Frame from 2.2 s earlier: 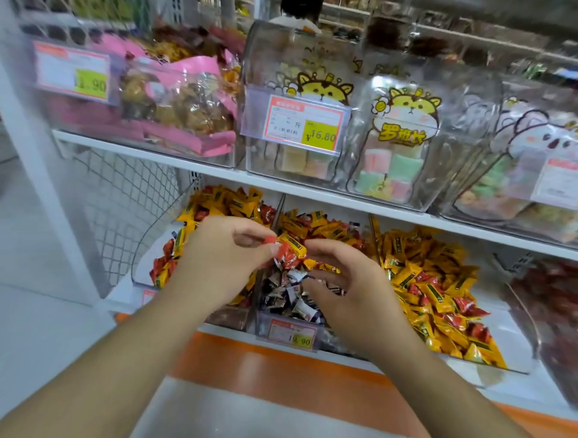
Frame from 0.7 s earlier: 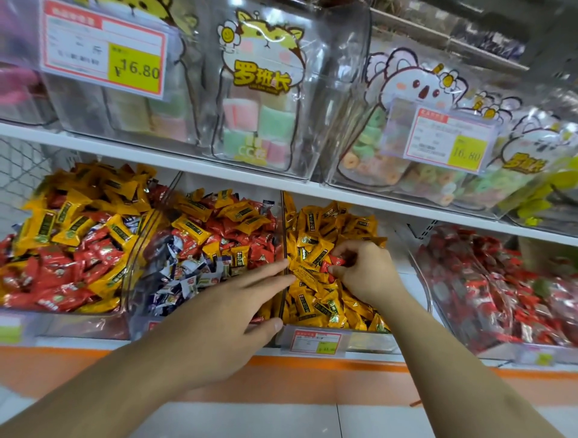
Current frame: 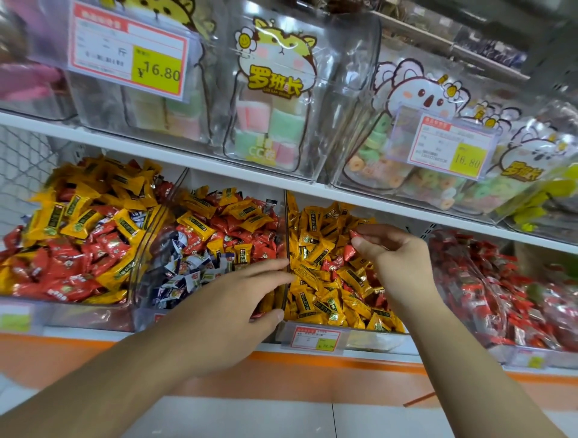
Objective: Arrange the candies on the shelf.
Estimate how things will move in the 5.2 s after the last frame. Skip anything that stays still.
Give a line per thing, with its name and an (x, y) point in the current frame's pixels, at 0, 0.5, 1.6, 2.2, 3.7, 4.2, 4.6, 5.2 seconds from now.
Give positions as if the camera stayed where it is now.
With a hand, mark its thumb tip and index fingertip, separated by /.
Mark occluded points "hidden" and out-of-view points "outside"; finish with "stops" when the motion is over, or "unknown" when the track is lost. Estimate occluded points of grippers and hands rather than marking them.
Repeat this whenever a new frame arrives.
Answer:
red wrapped candy: (355, 236) (236, 238) hidden hidden hidden hidden hidden hidden
red wrapped candy: hidden hidden hidden hidden hidden (354, 277) (354, 277) (304, 269)
left hand: (289, 307)/(305, 265) (233, 260)/(233, 238) (258, 284)/(272, 235) (288, 308)/(304, 252) (121, 239)/(118, 200) (284, 302)/(299, 252) (287, 312)/(307, 259) (278, 280)/(282, 255)
right hand: (357, 239)/(360, 230) (244, 251)/(242, 234) (367, 259)/(354, 242) (329, 266)/(333, 261) (222, 251)/(211, 232) (374, 279)/(362, 276) (358, 295)/(345, 283) (301, 280)/(300, 252)

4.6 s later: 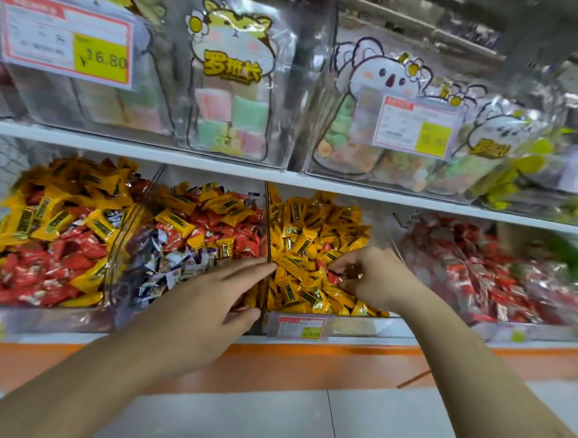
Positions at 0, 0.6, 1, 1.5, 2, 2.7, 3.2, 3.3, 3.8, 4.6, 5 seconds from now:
red wrapped candy: (335, 275) (271, 257) (39, 238) hidden hidden hidden hidden hidden hidden hidden hidden
red wrapped candy: hidden hidden hidden hidden (329, 270) (172, 251) hidden hidden hidden hidden hidden
red wrapped candy: hidden hidden hidden hidden hidden (360, 264) (360, 264) (360, 264) (360, 264) (320, 248) (174, 245)
left hand: (266, 303)/(284, 249) (254, 271)/(258, 246) (138, 246)/(124, 240) (193, 260)/(208, 218) (256, 300)/(272, 249) (192, 258)/(193, 236) (151, 233)/(157, 188) (198, 254)/(208, 208) (276, 297)/(288, 246) (264, 280)/(272, 239) (172, 254)/(172, 238)
right hand: (342, 283)/(329, 271) (280, 270)/(277, 242) (193, 283)/(190, 237) (337, 237)/(323, 229) (327, 270)/(316, 266) (199, 249)/(197, 241) (334, 222)/(326, 216) (355, 239)/(344, 230) (370, 272)/(355, 246) (320, 252)/(316, 253) (207, 260)/(199, 244)

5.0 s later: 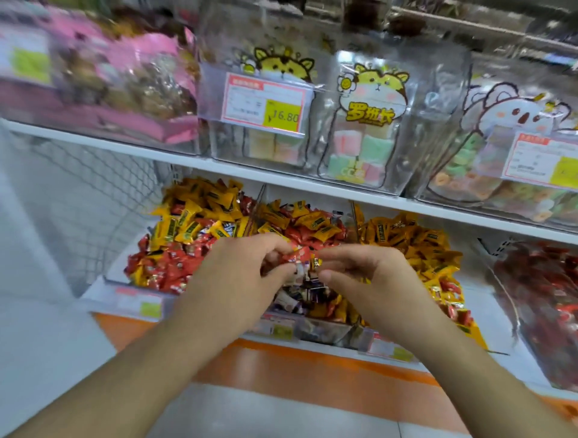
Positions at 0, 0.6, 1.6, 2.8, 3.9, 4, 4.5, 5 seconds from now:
red wrapped candy: hidden hidden hidden (462, 315) (281, 255) (246, 240) hidden hidden
left hand: (296, 264)/(295, 251) (328, 279)/(335, 233) (361, 289)/(362, 251) (382, 315)/(393, 264) (291, 268)/(281, 259) (249, 247)/(241, 239) (338, 290)/(349, 241) (371, 328)/(388, 274)
right hand: (323, 272)/(316, 258) (454, 263)/(438, 253) (388, 267)/(385, 259) (469, 304)/(447, 289) (335, 256)/(332, 249) (346, 249)/(342, 245) (436, 279)/(425, 272) (464, 308)/(444, 302)

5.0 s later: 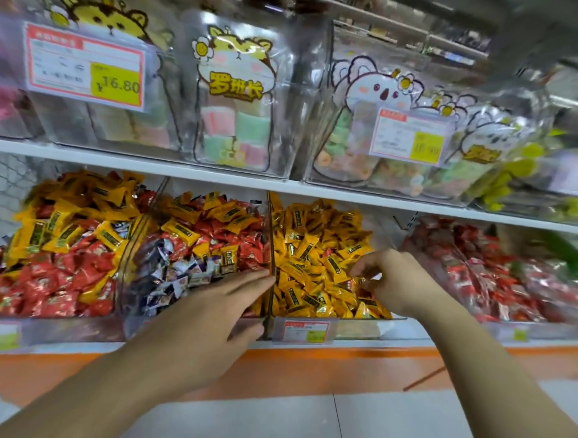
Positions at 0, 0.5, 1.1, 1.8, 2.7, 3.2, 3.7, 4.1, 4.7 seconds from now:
red wrapped candy: hidden (352, 285) (257, 266) hidden hidden hidden hidden hidden hidden
red wrapped candy: hidden hidden hidden hidden (327, 256) (321, 245) (136, 249) hidden hidden
left hand: (271, 319)/(286, 260) (273, 318)/(286, 262) (253, 289)/(248, 249) (126, 255)/(131, 206) (270, 300)/(283, 250) (254, 283)/(263, 251) (141, 252)/(134, 246) (134, 250)/(139, 211) (294, 308)/(307, 255)
right hand: (370, 283)/(352, 280) (362, 281)/(351, 284) (271, 259)/(273, 256) (302, 237)/(290, 234) (336, 257)/(325, 249) (330, 241)/(325, 242) (194, 258)/(185, 256) (255, 244)/(246, 243) (380, 286)/(364, 274)

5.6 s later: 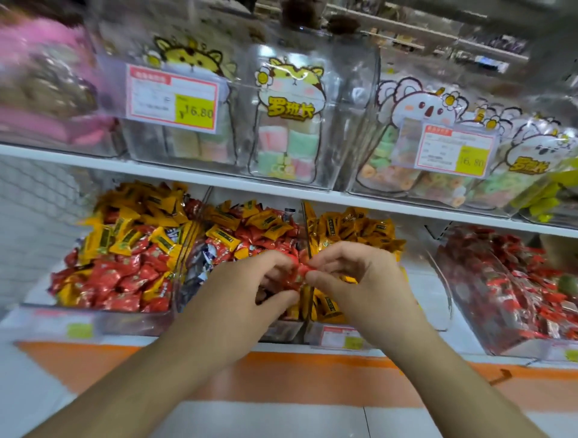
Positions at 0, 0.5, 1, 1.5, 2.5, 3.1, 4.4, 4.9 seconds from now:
bunch of yellow wrapped candies: hidden hidden (269, 224) (269, 224) (269, 224) (269, 224) (328, 231) hidden
left hand: (300, 292)/(303, 268) (163, 248)/(160, 210) (309, 295)/(323, 247) (319, 309)/(336, 264) (312, 308)/(331, 261) (223, 273)/(233, 231) (235, 260)/(243, 228) (284, 256)/(280, 244)
right hand: (308, 275)/(312, 272) (318, 254)/(305, 240) (331, 292)/(334, 268) (380, 268)/(378, 259) (355, 283)/(349, 260) (296, 252)/(293, 223) (313, 238)/(327, 217) (336, 252)/(338, 234)

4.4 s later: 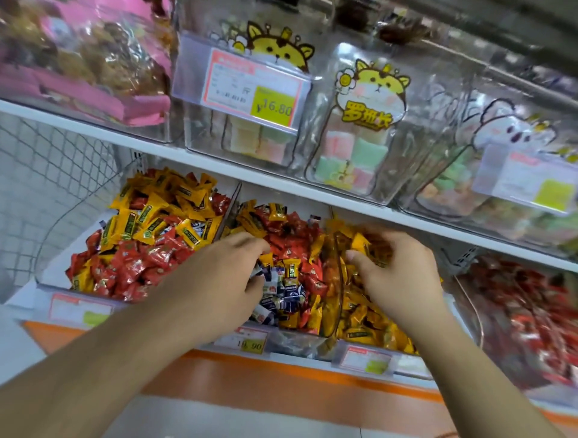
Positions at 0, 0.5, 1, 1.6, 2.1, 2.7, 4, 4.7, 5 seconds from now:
yellow wrapped candy: hidden (324, 246) (328, 244) (389, 272) hidden hidden hidden hidden hidden
yellow wrapped candy: (251, 240) (251, 240) (251, 240) (251, 240) (251, 240) (353, 258) hidden hidden hidden
bunch of yellow wrapped candies: hidden hidden hidden hidden hidden hidden (242, 215) (256, 216) (248, 217)
left hand: (270, 266)/(279, 233) (315, 267)/(311, 253) (314, 248)/(312, 255) (318, 293)/(314, 288) (317, 281)/(312, 289) (303, 255)/(309, 255) (224, 240)/(226, 203) (226, 243)/(229, 208) (225, 243)/(228, 218)
right hand: (350, 252)/(364, 231) (369, 268)/(371, 250) (371, 277)/(371, 238) (388, 284)/(394, 246) (372, 277)/(368, 253) (364, 273)/(364, 252) (246, 226)/(253, 220) (257, 224)/(265, 212) (245, 227)/(252, 214)

